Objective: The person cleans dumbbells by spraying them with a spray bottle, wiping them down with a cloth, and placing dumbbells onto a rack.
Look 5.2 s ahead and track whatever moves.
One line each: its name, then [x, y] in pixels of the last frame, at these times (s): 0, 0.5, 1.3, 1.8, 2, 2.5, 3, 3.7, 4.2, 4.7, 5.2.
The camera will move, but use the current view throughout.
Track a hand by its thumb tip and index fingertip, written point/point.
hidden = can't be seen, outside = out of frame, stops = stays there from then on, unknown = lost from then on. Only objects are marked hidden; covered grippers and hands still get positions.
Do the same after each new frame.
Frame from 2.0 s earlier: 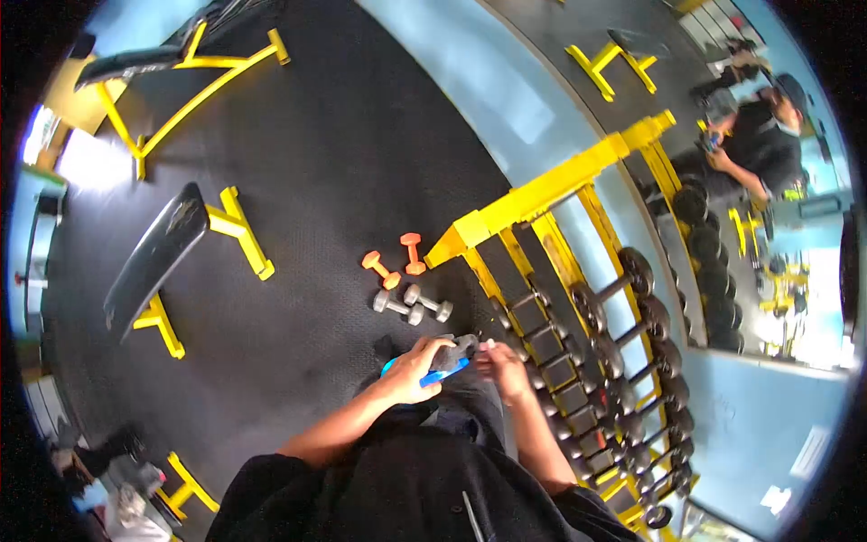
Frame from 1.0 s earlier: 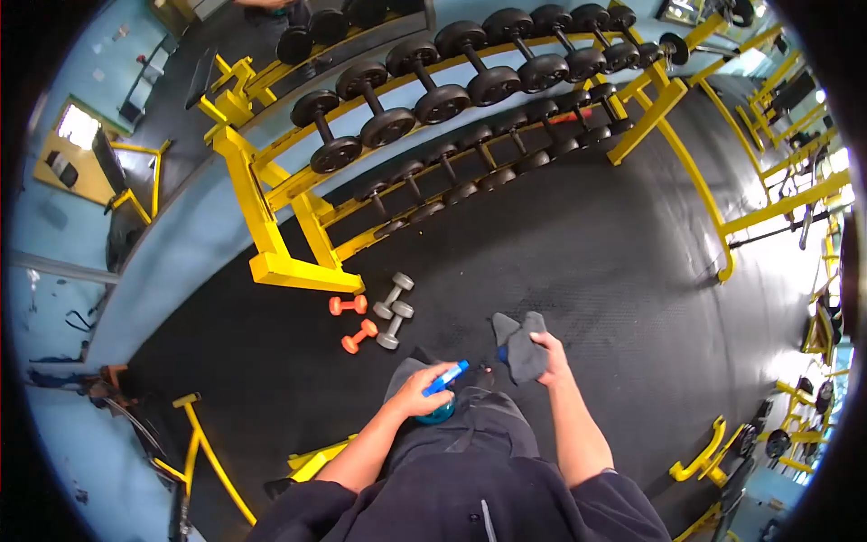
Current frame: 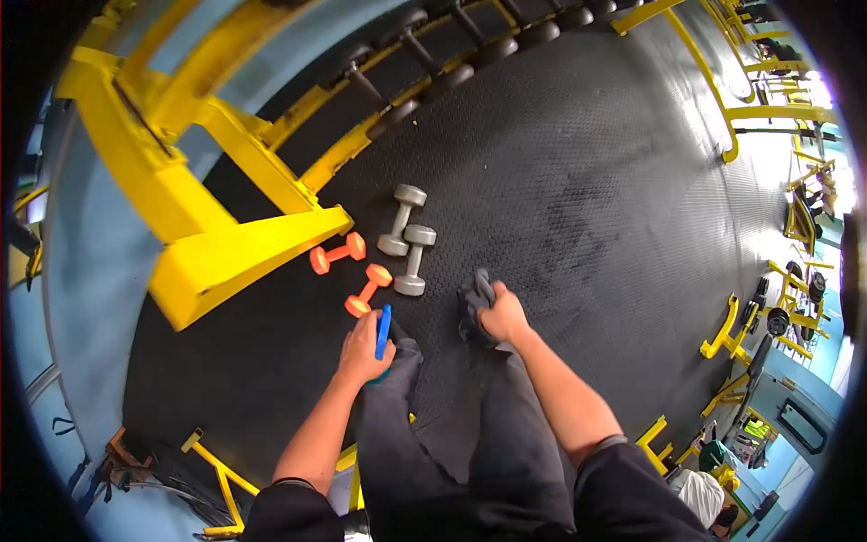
blue spray bottle: [381, 346] [388, 258] [385, 259] [429, 247] [431, 256] [423, 245] [422, 218] [413, 223] stops
gray and blue cloth: [478, 294] [422, 233] [458, 188] [454, 209] [483, 211] [454, 215] [457, 223] [467, 256] [485, 244] [500, 237] [493, 234]
gray dumbbell: [415, 260] [415, 260] [448, 224] [456, 208] [454, 213] [454, 213] [454, 213] [457, 213] [469, 221] [463, 204] [476, 230]
left hand: [388, 343]/[381, 315] [392, 255]/[395, 235] [398, 258]/[400, 237] [435, 244]/[437, 229] [437, 252]/[439, 239] [431, 244]/[430, 224] [426, 228]/[417, 199] [471, 222]/[457, 209] [482, 216]/[478, 216] [481, 217]/[477, 206] [482, 243]/[478, 225]
right hand: [482, 310]/[488, 292] [423, 270]/[412, 257] [458, 211]/[456, 189] [454, 228]/[452, 219] [480, 215]/[480, 203] [457, 228]/[458, 222] [445, 243]/[458, 217] [465, 266]/[469, 252] [487, 237]/[479, 227] [512, 220]/[502, 213] [506, 233]/[492, 227]

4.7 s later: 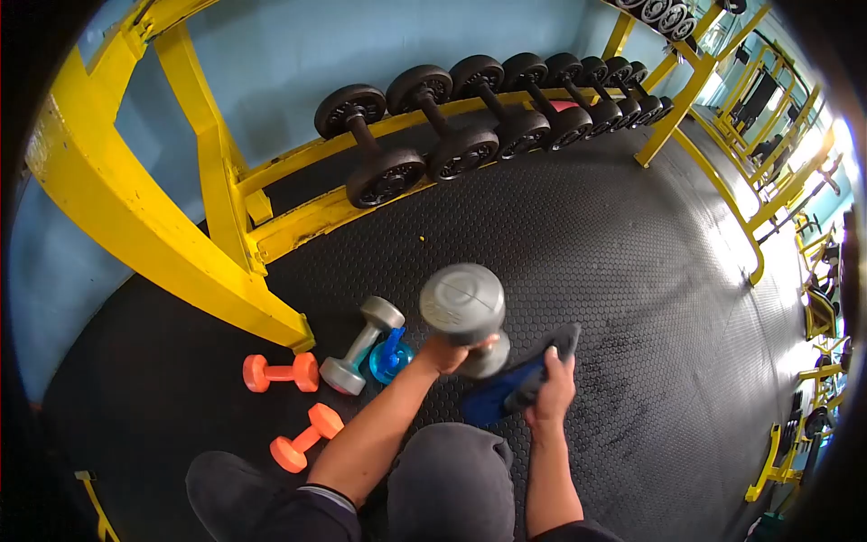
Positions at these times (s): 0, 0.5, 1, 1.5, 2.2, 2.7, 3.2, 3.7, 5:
gray and blue cloth: [522, 379] [506, 383] [455, 383] [501, 369] [447, 364] [506, 425] [462, 388] [483, 401] [536, 470]
gray dumbbell: [467, 322] [482, 382] [507, 405] [507, 393] [483, 395] [460, 386] [487, 379] [485, 392] [483, 386]
left hand: [493, 344]/[489, 324] [489, 400]/[486, 373] [491, 428]/[497, 405] [494, 416]/[501, 401] [482, 424]/[481, 399] [473, 404]/[461, 394] [469, 404]/[467, 382] [489, 388]/[467, 360] [498, 399]/[466, 348]
right hand: [544, 351]/[527, 341] [529, 380]/[508, 373] [469, 382]/[476, 376] [499, 416]/[498, 407] [471, 365]/[462, 356] [511, 425]/[515, 424] [473, 393]/[474, 371] [463, 404]/[478, 385] [514, 459]/[508, 451]

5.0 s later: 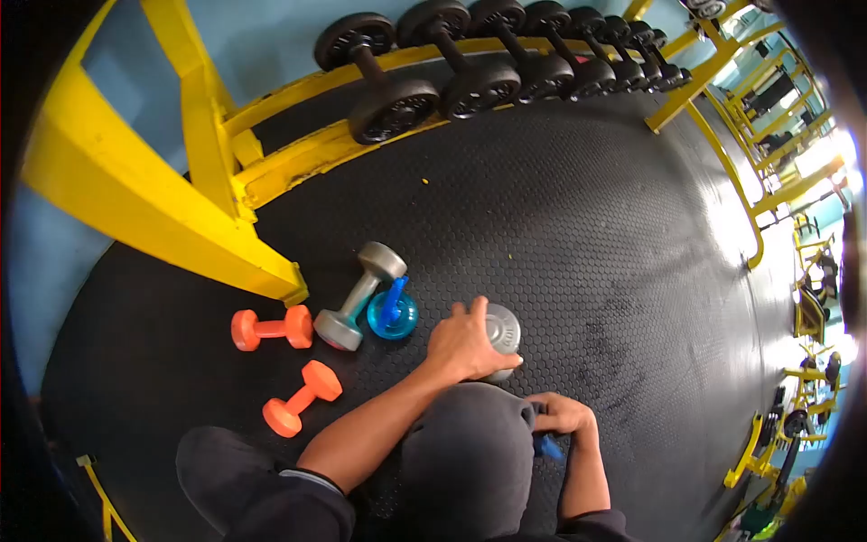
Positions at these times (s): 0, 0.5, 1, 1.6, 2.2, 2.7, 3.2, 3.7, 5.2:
blue spray bottle: [393, 312] [393, 312] [393, 312] [393, 312] [393, 312] [393, 312] [393, 312] [392, 315] [487, 323]
gray and blue cloth: [545, 436] [486, 363] [486, 354] [417, 196] [374, 209] [429, 283] [436, 371] [424, 372] [424, 372]
gray dumbbell: [494, 346] [494, 315] [481, 297] [365, 213] [326, 233] [335, 234] stops
gray dumbbell: [359, 295] [359, 295] [360, 296] [347, 326] [353, 324] [351, 329] [349, 331] [346, 319] [404, 270]
left hand: [510, 360]/[476, 302] [472, 319]/[470, 261] [354, 321]/[348, 306] [353, 350]/[338, 338] [359, 349]/[341, 336] [358, 348]/[339, 335] [358, 337]/[328, 317] [362, 315]/[348, 299] [401, 289]/[402, 260]
right hand: [522, 424]/[515, 414] [463, 327]/[472, 307] [465, 306]/[472, 295] [371, 224]/[371, 219] [333, 246]/[328, 240] [401, 266]/[419, 238] [422, 359]/[445, 319] [391, 328]/[407, 287] [494, 315]/[508, 276]

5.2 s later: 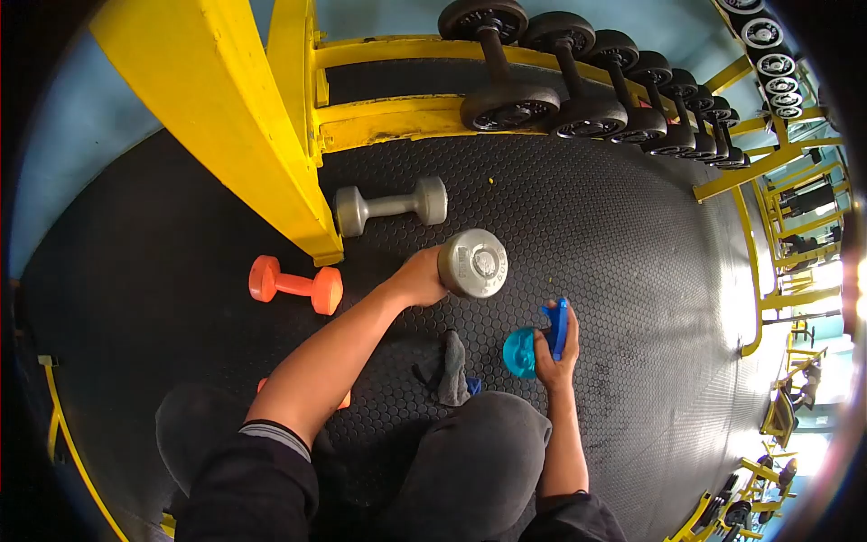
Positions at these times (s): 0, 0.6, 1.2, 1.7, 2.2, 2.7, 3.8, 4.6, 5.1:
gray and blue cloth: [451, 370] [451, 370] [448, 250] [456, 244] [440, 230] [502, 256] [509, 257] [479, 284] [462, 300]
gray dumbbell: [463, 267] [449, 260] [454, 250] [442, 255] [442, 257] [472, 262] [475, 291] [454, 281] [461, 320]
left hand: [456, 285]/[465, 256] [449, 282]/[447, 255] [450, 283]/[454, 251] [451, 279]/[457, 256] [450, 283]/[450, 255] [454, 288]/[461, 264] [481, 296]/[485, 267] [456, 306]/[466, 294] [441, 304]/[444, 285]
right hand: [537, 336]/[561, 303] [441, 400]/[477, 366] [397, 290]/[407, 253] [449, 276]/[458, 251] [447, 255]/[449, 229] [513, 252]/[499, 239] [512, 269]/[511, 256] [471, 323]/[480, 288] [451, 332]/[470, 289]

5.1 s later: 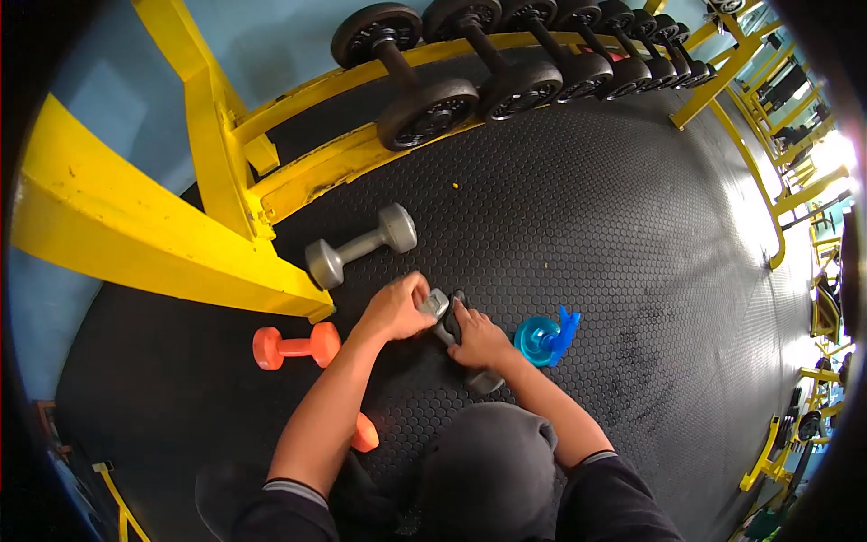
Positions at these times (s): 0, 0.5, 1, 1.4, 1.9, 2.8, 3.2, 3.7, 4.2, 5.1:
gray and blue cloth: [454, 318] [454, 342] [454, 347] [450, 413] [434, 415] [461, 338] [492, 345] [477, 375] [456, 407] [445, 375]
gray dumbbell: [360, 245] [360, 245] [360, 245] [360, 245] [360, 245] [360, 245] [360, 245] [360, 245] [360, 245] [345, 207]
gray dumbbell: [457, 339] [462, 332] [446, 358] [430, 395] [425, 381] [413, 301] [422, 301] [460, 303] [396, 304] [374, 252]
left hand: [432, 329]/[431, 309] [436, 315]/[428, 289] [405, 346]/[395, 325] [403, 356]/[415, 370] [442, 358]/[435, 358] [456, 310]/[439, 294] [464, 323]/[450, 299] [473, 322]/[474, 301] [415, 311]/[414, 292] [374, 264]/[350, 191]
right hand: [452, 352]/[460, 303] [442, 378]/[438, 360] [446, 348]/[441, 344] [448, 426]/[447, 416] [447, 435]/[439, 419] [482, 361]/[493, 324] [490, 310]/[469, 319] [495, 354]/[476, 356] [465, 409]/[467, 407] [446, 367]/[445, 364]

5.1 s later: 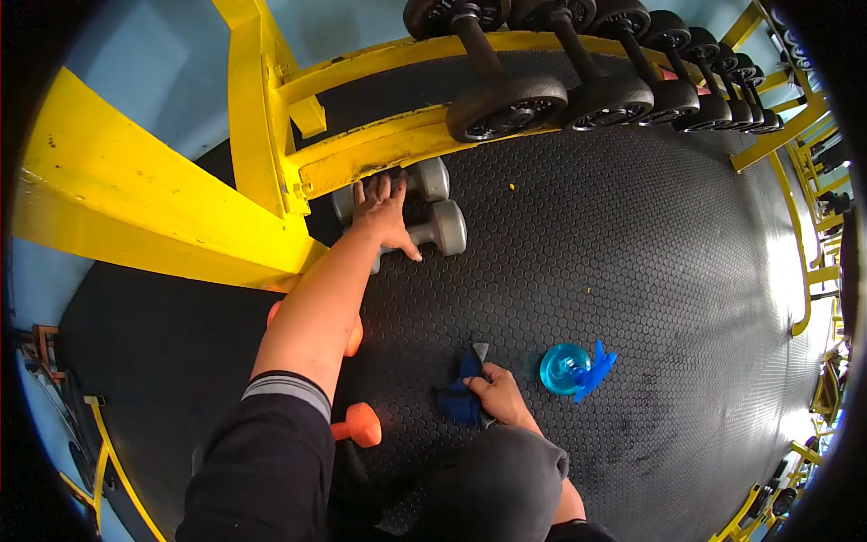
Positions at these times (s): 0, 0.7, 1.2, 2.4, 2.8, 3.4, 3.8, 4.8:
gray and blue cloth: [465, 388] [477, 397] [475, 398] [477, 318] [475, 304] [471, 283] [459, 289] [478, 411]
gray dumbbell: [393, 190] [385, 206] [383, 206] [391, 242] [377, 255] [361, 253] [356, 262] [374, 270]
gray dumbbell: [417, 234] [417, 234] [417, 234] [432, 267] [439, 240] [425, 244] [413, 249] [432, 261]
orange dumbbell: [314, 327] [314, 327] [314, 327] [314, 327] [314, 327] [314, 327] [314, 327] [374, 396]
left hand: [414, 256]/[401, 173] [400, 279]/[390, 193] [386, 277]/[364, 214] [405, 245]/[382, 254] [396, 256]/[371, 264] [388, 277]/[385, 274] [379, 320]/[384, 287] [374, 420]/[380, 393]
right hand: [468, 380]/[468, 376] [481, 391]/[481, 386] [480, 394]/[483, 383] [420, 272]/[430, 261] [425, 240]/[442, 232] [409, 250]/[440, 232] [447, 290]/[459, 262] [501, 428]/[502, 422]

